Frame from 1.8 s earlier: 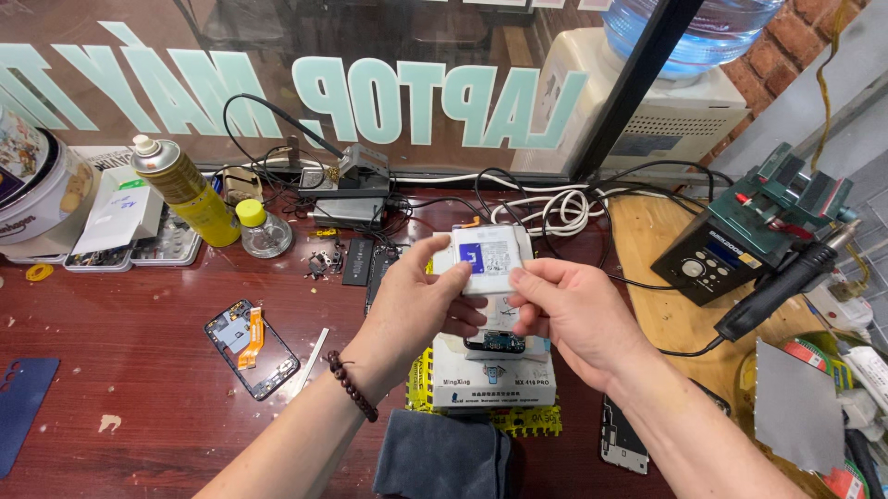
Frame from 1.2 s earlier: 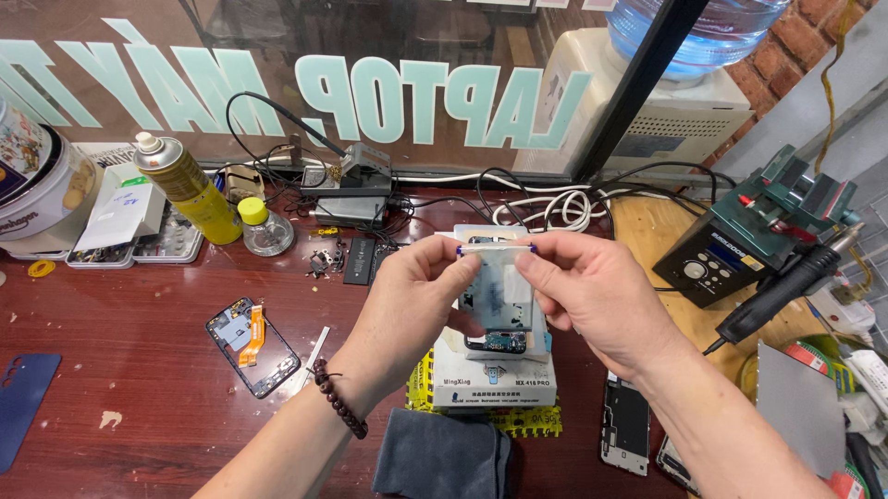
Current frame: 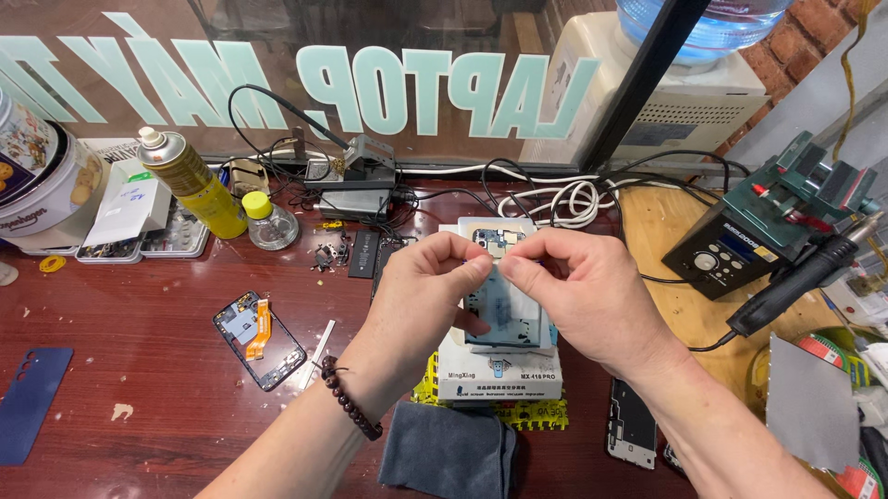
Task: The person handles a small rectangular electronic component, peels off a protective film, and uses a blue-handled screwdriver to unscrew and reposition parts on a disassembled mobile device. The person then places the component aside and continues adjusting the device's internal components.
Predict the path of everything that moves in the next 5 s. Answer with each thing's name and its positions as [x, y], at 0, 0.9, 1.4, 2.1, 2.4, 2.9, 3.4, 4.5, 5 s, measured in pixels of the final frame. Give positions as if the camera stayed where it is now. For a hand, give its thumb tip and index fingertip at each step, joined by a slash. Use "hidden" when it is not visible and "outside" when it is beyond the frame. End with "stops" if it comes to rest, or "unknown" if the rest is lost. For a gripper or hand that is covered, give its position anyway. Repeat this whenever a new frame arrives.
white phone battery: [499, 302] [488, 288] [505, 283] [512, 257] [512, 244] [521, 240] [526, 245] [511, 282] [508, 269]
left hand: [487, 261]/[491, 270] [478, 234]/[485, 245] [487, 248]/[499, 242] [464, 199]/[468, 244] [496, 230]/[505, 252] [517, 232]/[522, 245] [508, 239]/[524, 262] [506, 252]/[501, 260] [497, 269]/[502, 246]
right hand: [508, 268]/[503, 272] [494, 249]/[487, 252] [527, 244]/[513, 245] [533, 235]/[523, 228] [524, 231]/[516, 217] [535, 221]/[531, 208] [560, 214]/[535, 210] [507, 235]/[502, 223] [516, 215]/[508, 220]

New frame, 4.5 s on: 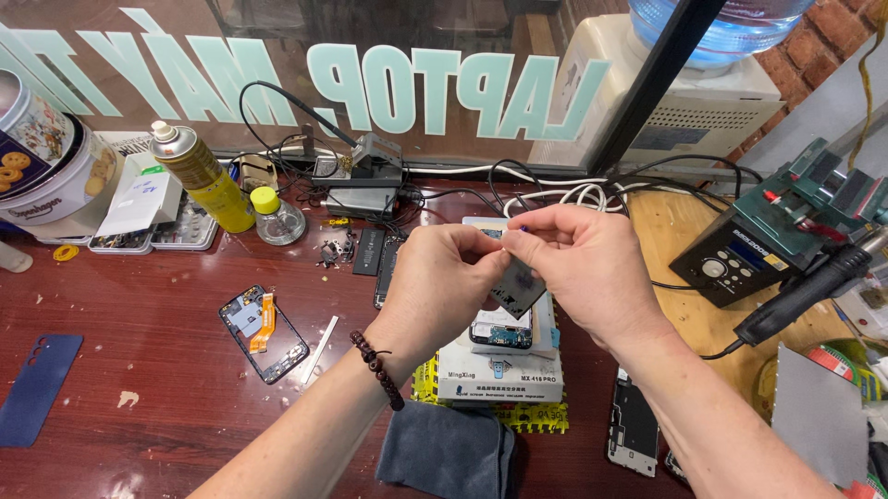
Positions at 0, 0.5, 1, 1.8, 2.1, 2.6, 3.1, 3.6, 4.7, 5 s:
white phone battery: [513, 283] [511, 270] [520, 265] [511, 266] [512, 263] [505, 262] [507, 248] [510, 269] [529, 256] [529, 256]
left hand: [509, 253]/[505, 261] [500, 269]/[506, 246] [498, 255]/[508, 239] [491, 238]/[498, 250] [486, 236]/[495, 250] [505, 233]/[506, 239] [522, 248]/[512, 235] [495, 259]/[497, 255] [471, 245]/[498, 268] [493, 273]/[498, 268]
right hand: [511, 236]/[506, 224] [520, 216]/[512, 221] [533, 211]/[527, 219] [517, 223]/[517, 220] [540, 208]/[518, 211] [521, 226]/[513, 229] [544, 223]/[536, 222] [539, 251]/[522, 240] [551, 234]/[533, 233] [550, 237]/[533, 232]

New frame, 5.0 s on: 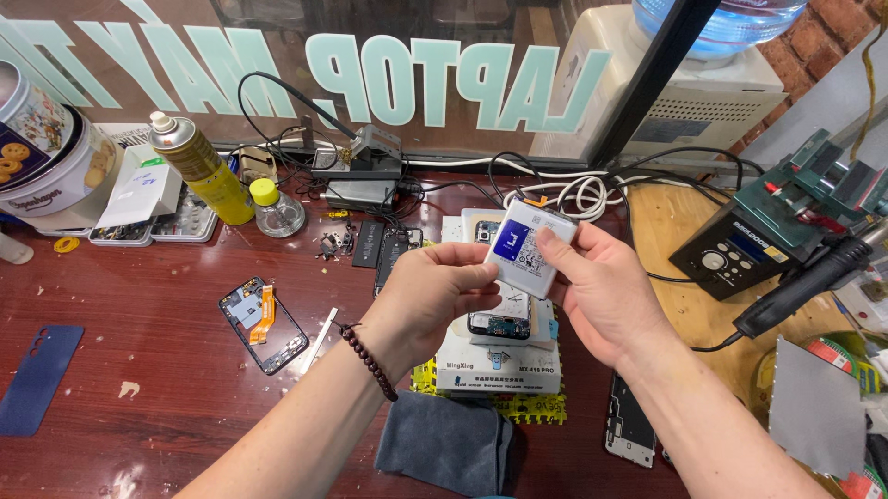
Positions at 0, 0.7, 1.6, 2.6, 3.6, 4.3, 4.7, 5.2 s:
white phone battery: [529, 248] [541, 266] [513, 270] [478, 273] [271, 274] [120, 196] [82, 172] [96, 212]
left hand: [492, 266]/[498, 261] [522, 239]/[532, 234] [495, 225]/[509, 232] [463, 260]/[465, 261] [256, 247]/[267, 249] [74, 174]/[92, 187] outside [15, 71]/outside
right hand: [550, 229]/[532, 224] [544, 252]/[537, 261] [534, 228]/[525, 233] [483, 255]/[470, 252] [284, 263]/[280, 259] [106, 167]/[105, 176] [64, 147]/[81, 151] [61, 181]/[129, 162]

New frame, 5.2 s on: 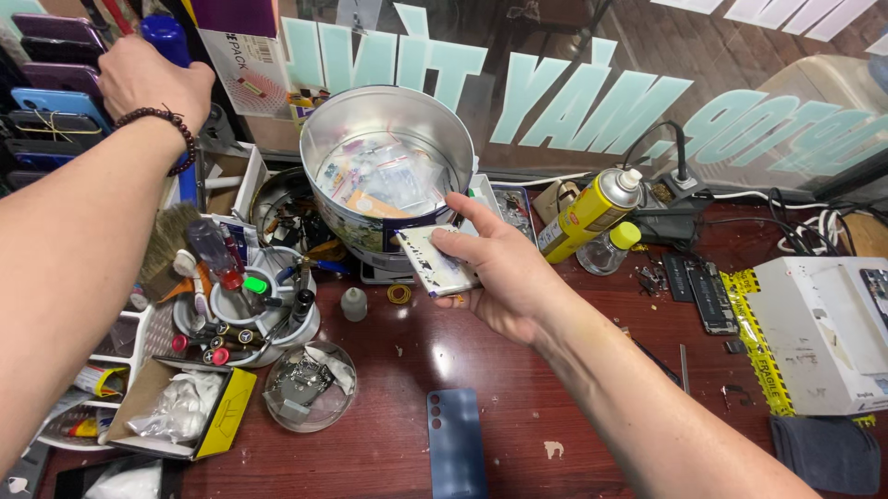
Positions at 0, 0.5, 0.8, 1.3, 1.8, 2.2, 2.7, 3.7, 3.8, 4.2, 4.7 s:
white phone battery: [438, 259] [432, 256] [542, 288] [685, 331] [724, 313] [745, 297] [768, 301] [756, 297] [755, 298] [756, 298] [759, 289]
blue-handled screwdriver tool: [173, 69] [357, 167] [645, 314] [816, 358] outside outside outside outside stops
left hand: [198, 63]/[161, 59] [360, 167]/[343, 125] [567, 337]/[640, 285] [682, 306]/[698, 305] [730, 326]/[728, 296] [757, 303]/[734, 279] [772, 314]/[762, 271] [758, 306]/[748, 268] [757, 306]/[749, 269] [752, 306]/[742, 278] [758, 298]/[744, 266]
right hand: [436, 230]/[440, 197] [470, 166]/[409, 232] [579, 224]/[544, 249] [741, 298]/[717, 320] [854, 348]/[776, 344] outside/[830, 332] [868, 379]/[790, 322] [838, 358]/[766, 308] [839, 359]/[766, 309] [840, 359]/[767, 311] [845, 354]/[773, 306]

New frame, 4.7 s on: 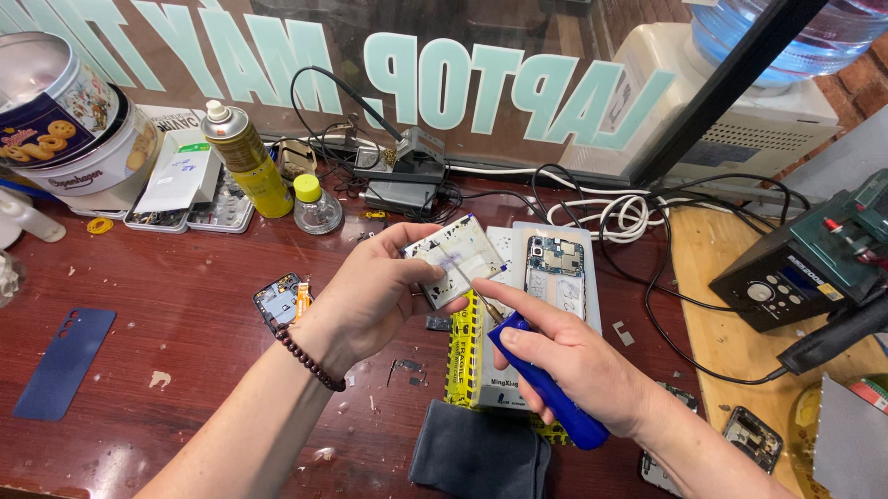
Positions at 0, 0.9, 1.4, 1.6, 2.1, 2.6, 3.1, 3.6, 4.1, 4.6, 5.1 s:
white phone battery: [455, 261] [455, 272] [458, 272] [458, 273] [457, 274] [462, 274] [462, 271] [465, 273] [462, 274] [459, 258] [421, 260]
blue-handled screwdriver tool: [542, 374] [543, 378] [541, 379] [543, 384] [541, 381] [529, 377] [529, 376] [536, 383] [543, 384] [534, 394] [497, 406]
left hand: [439, 267]/[448, 235] [440, 277]/[446, 247] [444, 279]/[453, 245] [446, 281]/[455, 248] [439, 277]/[451, 243] [447, 280]/[455, 249] [444, 275]/[446, 248] [449, 275]/[456, 241] [443, 271]/[457, 244] [418, 241]/[449, 233] [391, 241]/[408, 239]
right hand: [507, 339]/[474, 283] [505, 346]/[471, 290] [504, 346]/[471, 287] [508, 350]/[472, 294] [504, 343]/[469, 289] [493, 359]/[462, 293] [491, 349]/[462, 288] [498, 353]/[469, 285] [503, 354]/[469, 290] [499, 356]/[472, 298] [466, 353]/[439, 309]

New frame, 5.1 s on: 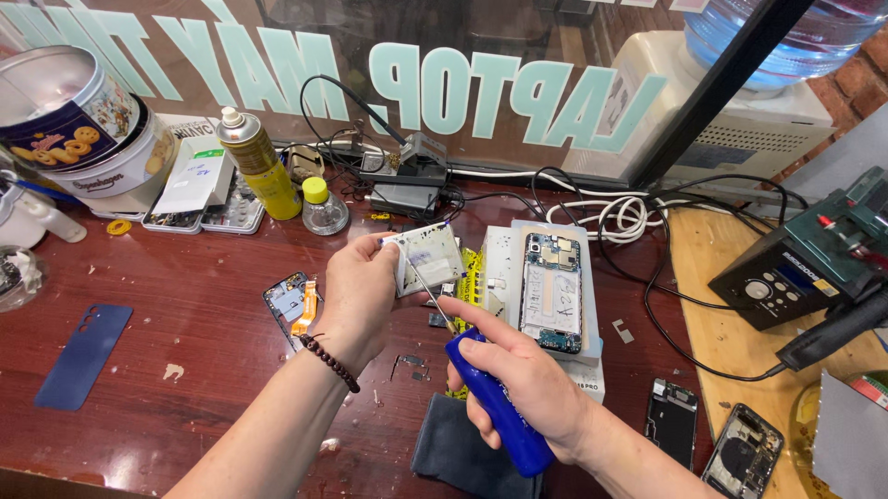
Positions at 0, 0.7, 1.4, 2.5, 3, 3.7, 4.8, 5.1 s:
white phone battery: [423, 259] [226, 282] [230, 283] [455, 252] [441, 247] [447, 241] [498, 276] [503, 278]
blue-handled screwdriver tool: [494, 395] [427, 370] [290, 308] [233, 303] stops
left hand: [394, 241]/[411, 239] [199, 296]/[206, 279] [206, 293]/[220, 283] [421, 262]/[431, 253] [398, 205]/[470, 224] [400, 204]/[485, 218] [480, 275]/[501, 272] [480, 291]/[507, 274]
right hand: [465, 347]/[440, 305] [387, 350]/[393, 333] [287, 296]/[315, 279] [488, 253]/[465, 233] [471, 271]/[467, 242] [443, 269]/[441, 257] [525, 235]/[506, 241] [531, 243]/[503, 248]

